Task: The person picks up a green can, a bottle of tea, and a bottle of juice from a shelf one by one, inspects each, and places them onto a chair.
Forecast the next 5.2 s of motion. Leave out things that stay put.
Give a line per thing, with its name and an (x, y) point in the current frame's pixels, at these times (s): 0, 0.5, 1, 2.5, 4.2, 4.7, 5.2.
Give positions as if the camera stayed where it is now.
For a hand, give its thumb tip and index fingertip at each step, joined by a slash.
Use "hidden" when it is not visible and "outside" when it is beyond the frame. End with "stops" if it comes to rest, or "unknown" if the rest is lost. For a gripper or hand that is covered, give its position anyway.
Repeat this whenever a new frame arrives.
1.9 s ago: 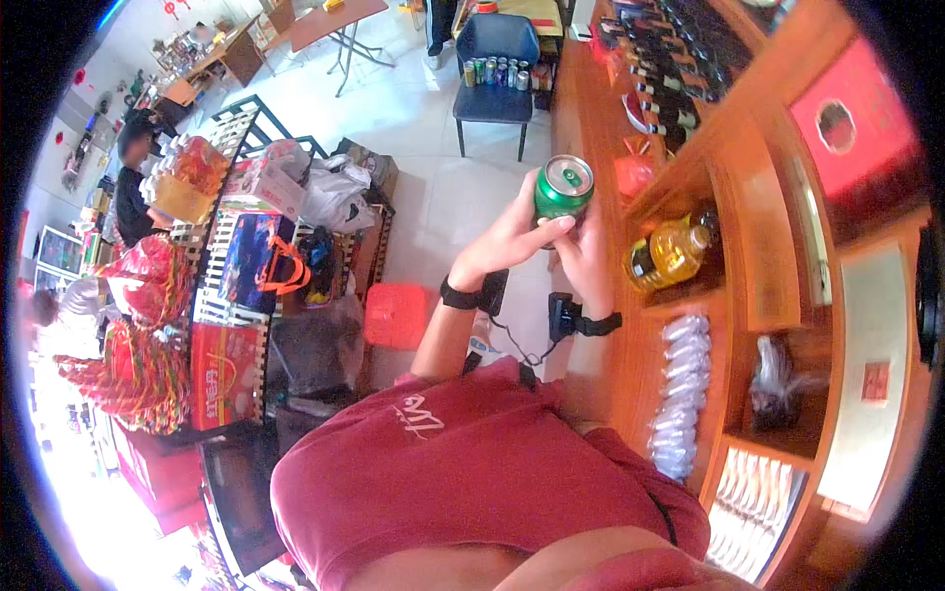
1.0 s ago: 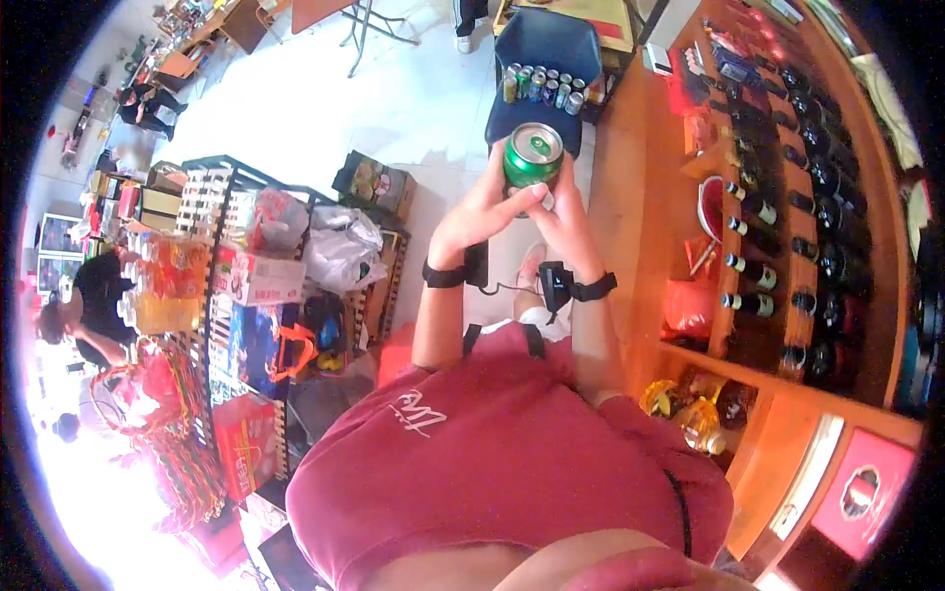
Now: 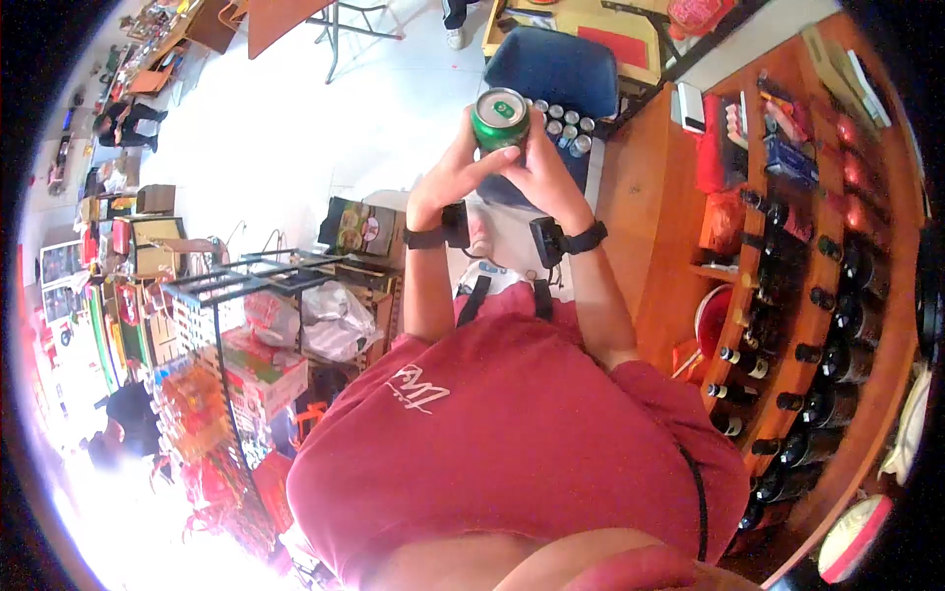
green beer can: (501, 121) (474, 48) (512, 96) (512, 101) (516, 147) hidden hidden
left hand: (514, 152)/(500, 107) (506, 99)/(499, 78) (525, 142)/(517, 124) (521, 138)/(514, 138) (469, 234)/(462, 229) (474, 394)/(482, 386) (484, 455)/(488, 449)
right hand: (494, 159)/(514, 104) (495, 106)/(507, 80) (518, 144)/(525, 124) (518, 143)/(526, 130) (467, 367)/(465, 369) (412, 401)/(410, 399) (415, 419)/(414, 416)

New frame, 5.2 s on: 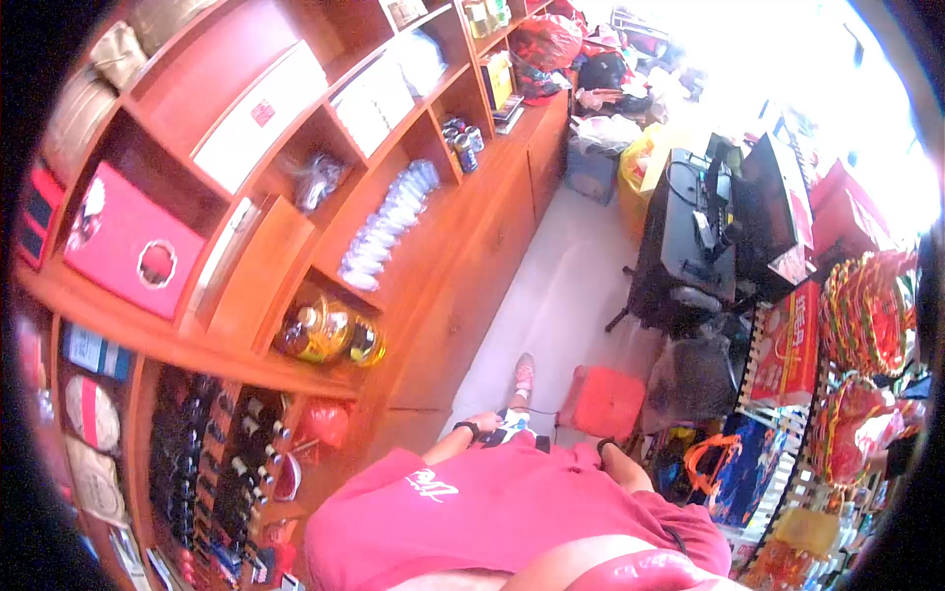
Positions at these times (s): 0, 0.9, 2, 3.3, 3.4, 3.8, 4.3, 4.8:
green beer can: hidden hidden (460, 25) (453, 28) (454, 28) (465, 21) (493, 20) (507, 40)
left hand: (503, 426)/(502, 422) (508, 273)/(504, 278) (515, 53)/(512, 53) (458, 19)/(446, 27) (459, 20)/(447, 27) (474, 10)/(460, 18) (505, 11)/(485, 18) (523, 22)/(503, 33)
right hand: (581, 455)/(584, 453) (582, 271)/(586, 275) (516, 38)/(512, 37) (451, 26)/(447, 23) (453, 26)/(449, 23) (469, 23)/(464, 20) (504, 19)/(489, 17) (526, 35)/(500, 39)

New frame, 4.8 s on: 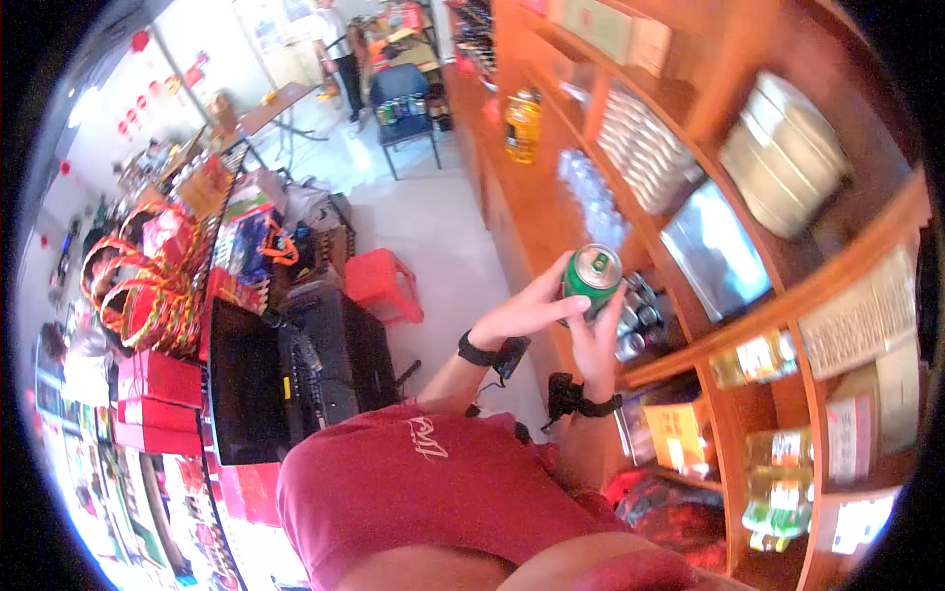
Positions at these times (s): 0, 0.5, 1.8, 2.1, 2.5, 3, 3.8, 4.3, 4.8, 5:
green beer can: (592, 279) (355, 196) (379, 66) (384, 58) (367, 58) (378, 73) (381, 79) (387, 80) (399, 107) (400, 109)
left hand: (589, 303)/(592, 255) (346, 202)/(348, 182) (379, 60)/(374, 60) (382, 54)/(379, 52) (367, 52)/(365, 52) (380, 66)/(377, 69) (383, 77)/(381, 81) (385, 78)/(385, 80) (398, 105)/(394, 109) (399, 107)/(395, 111)
right hand: (567, 301)/(602, 268) (343, 216)/(354, 184) (375, 72)/(379, 65) (378, 63)/(384, 55) (365, 65)/(369, 57) (376, 79)/(380, 73) (377, 77)/(380, 74) (382, 82)/(386, 80) (396, 109)/(400, 106) (397, 110)/(400, 107)

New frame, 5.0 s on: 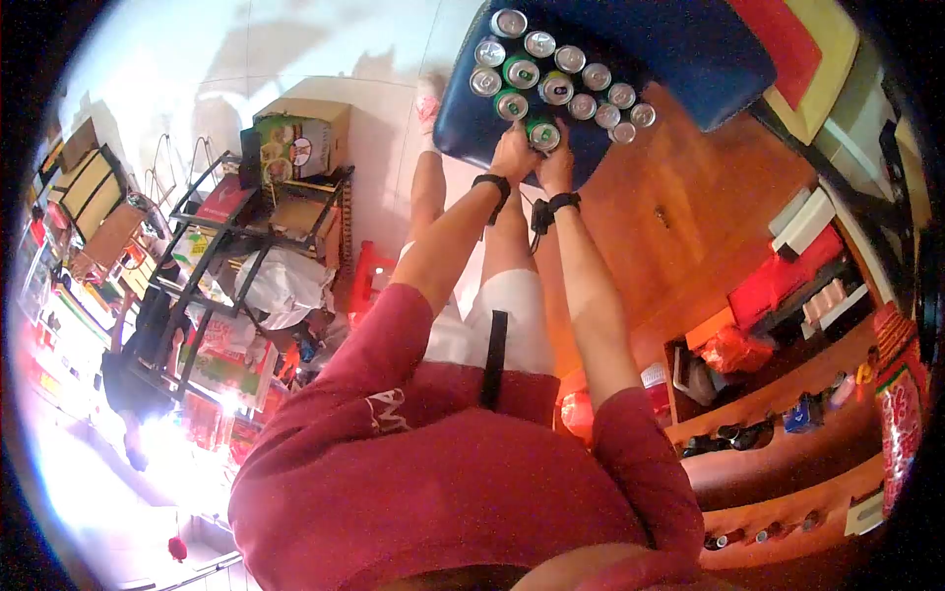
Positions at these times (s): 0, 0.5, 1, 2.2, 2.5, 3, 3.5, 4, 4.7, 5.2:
left hand: (542, 145)/(527, 125) (545, 137)/(534, 124) (546, 135)/(536, 128) (406, 242)/(399, 223) (341, 217)/(334, 200) (344, 268)/(335, 256) (470, 358)/(476, 348) (441, 406)/(445, 396) (469, 416)/(472, 409) (456, 426)/(456, 422)
right hand: (530, 149)/(554, 119) (530, 144)/(557, 108) (539, 137)/(564, 108) (588, 305)/(592, 304) (496, 328)/(501, 329) (433, 345)/(435, 340) (413, 353)/(409, 346) (384, 356)/(381, 348) (418, 406)/(416, 400) (407, 409)/(406, 404)

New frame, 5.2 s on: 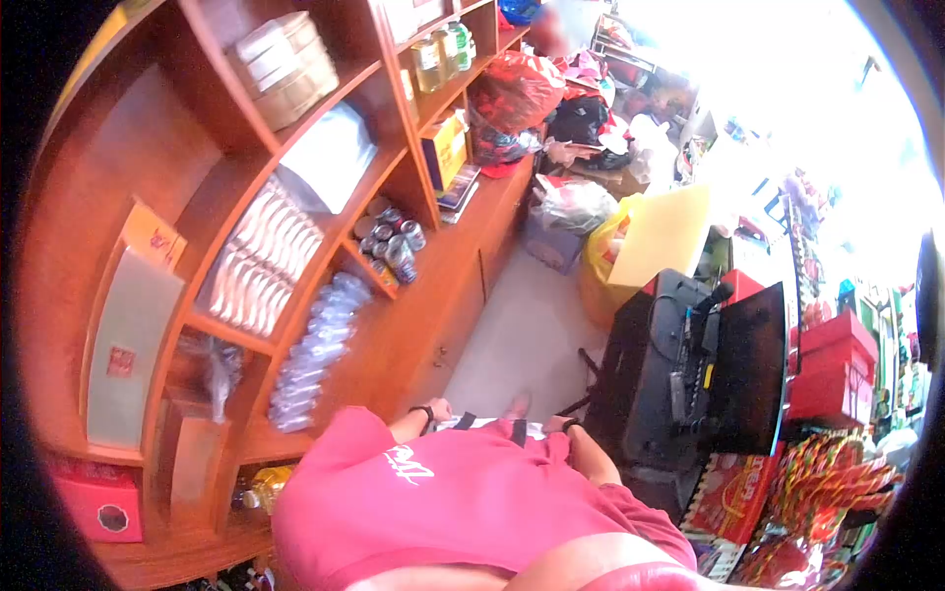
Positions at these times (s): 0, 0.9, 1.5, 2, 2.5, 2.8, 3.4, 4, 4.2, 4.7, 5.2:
green beer can: hidden hidden hidden hidden hidden (388, 94) (388, 94) (384, 92) (387, 88) (425, 74) (443, 92)
yellow tea bottle with white cap: (406, 89) (406, 89) (406, 89) (406, 89) (403, 89) (415, 80) (423, 71) stops
left hand: (449, 418)/(450, 418) (503, 266)/(503, 265) (477, 174)/(479, 172) (441, 103)/(420, 89) (433, 99)/(409, 93) (434, 89)/(415, 85) (430, 85)/(411, 82) (408, 100)/(383, 98) (412, 101)/(387, 95) (450, 83)/(417, 75) (467, 95)/(433, 93)
right hand: (545, 433)/(547, 432) (567, 293)/(569, 295) (487, 143)/(478, 142) (434, 80)/(421, 72) (416, 90)/(406, 76) (430, 80)/(422, 66) (449, 59)/(445, 51) (389, 95)/(375, 91) (392, 94)/(381, 88) (436, 84)/(421, 74) (460, 99)/(432, 95)

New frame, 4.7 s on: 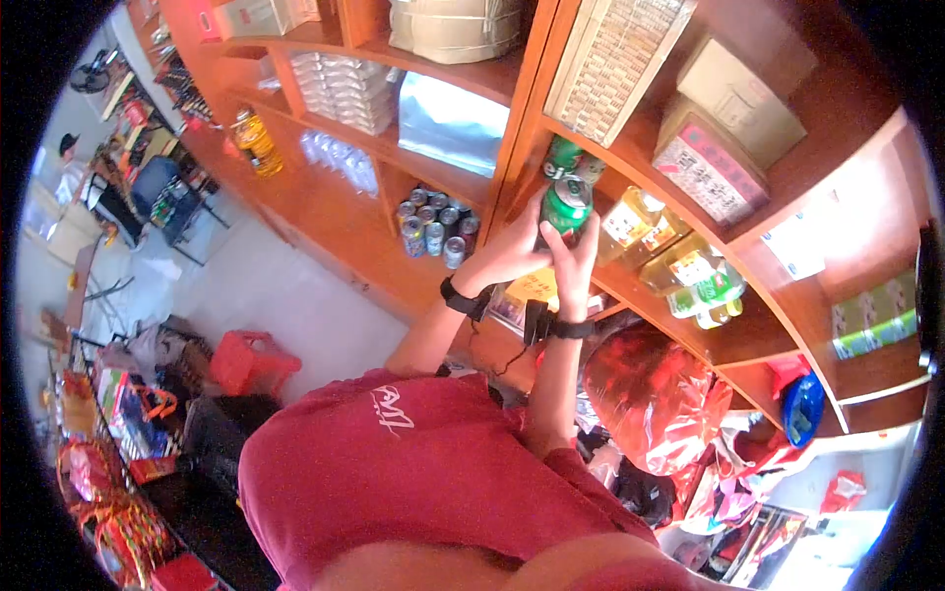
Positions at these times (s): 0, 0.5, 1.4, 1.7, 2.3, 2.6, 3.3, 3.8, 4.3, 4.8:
green beer can: (567, 205) (472, 218) (137, 274) (132, 247) (131, 175) (124, 179) (108, 180) (111, 164) (123, 162) (133, 167)
left hand: (557, 250)/(551, 187) (471, 260)/(457, 196) (149, 289)/(133, 273) (145, 256)/(129, 248) (140, 180)/(128, 175) (132, 183)/(121, 181) (113, 183)/(106, 180) (116, 166)/(110, 164) (126, 162)/(122, 163) (133, 168)/(131, 169)
right hand: (544, 224)/(574, 202) (451, 243)/(478, 204) (139, 289)/(138, 265) (133, 260)/(132, 238) (131, 183)/(130, 167) (124, 186)/(124, 171) (108, 186)/(110, 177) (110, 168)/(111, 161) (121, 166)/(122, 159) (132, 173)/(134, 166)

